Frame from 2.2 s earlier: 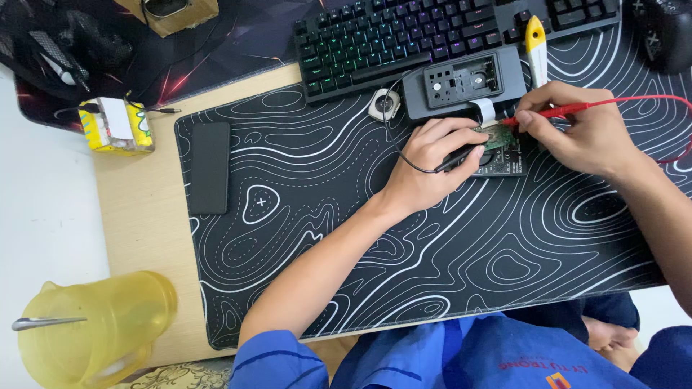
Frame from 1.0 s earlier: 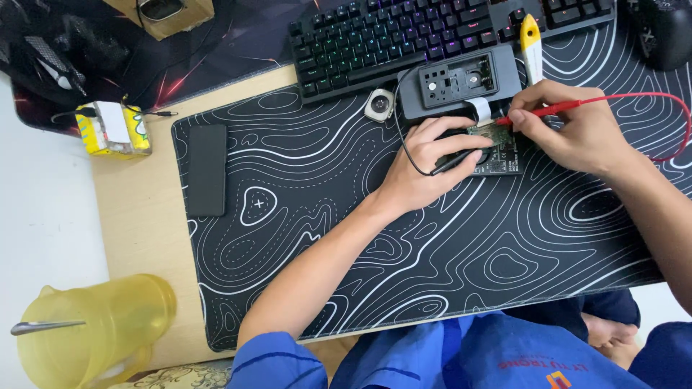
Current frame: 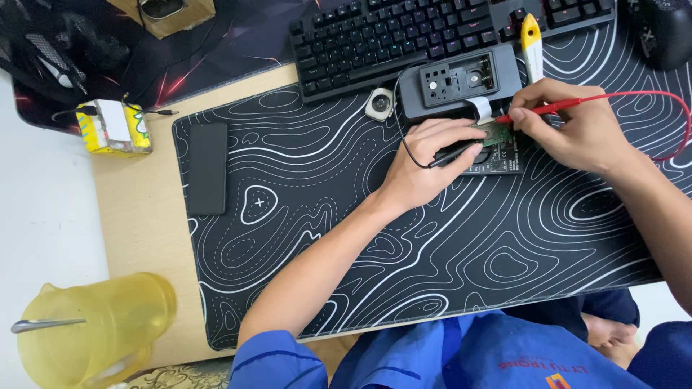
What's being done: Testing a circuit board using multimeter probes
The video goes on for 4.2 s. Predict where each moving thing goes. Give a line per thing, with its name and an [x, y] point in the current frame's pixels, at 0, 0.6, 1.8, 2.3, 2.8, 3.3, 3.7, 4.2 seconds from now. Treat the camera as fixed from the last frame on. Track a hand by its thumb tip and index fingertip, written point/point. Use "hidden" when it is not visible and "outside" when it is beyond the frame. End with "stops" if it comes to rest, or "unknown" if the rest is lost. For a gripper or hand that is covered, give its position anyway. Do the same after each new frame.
right hand: [513, 111]/[514, 110] [519, 108]/[520, 106] [528, 114]/[523, 123] [526, 120]/[519, 126] [531, 120]/[522, 127] [527, 116]/[523, 124] stops

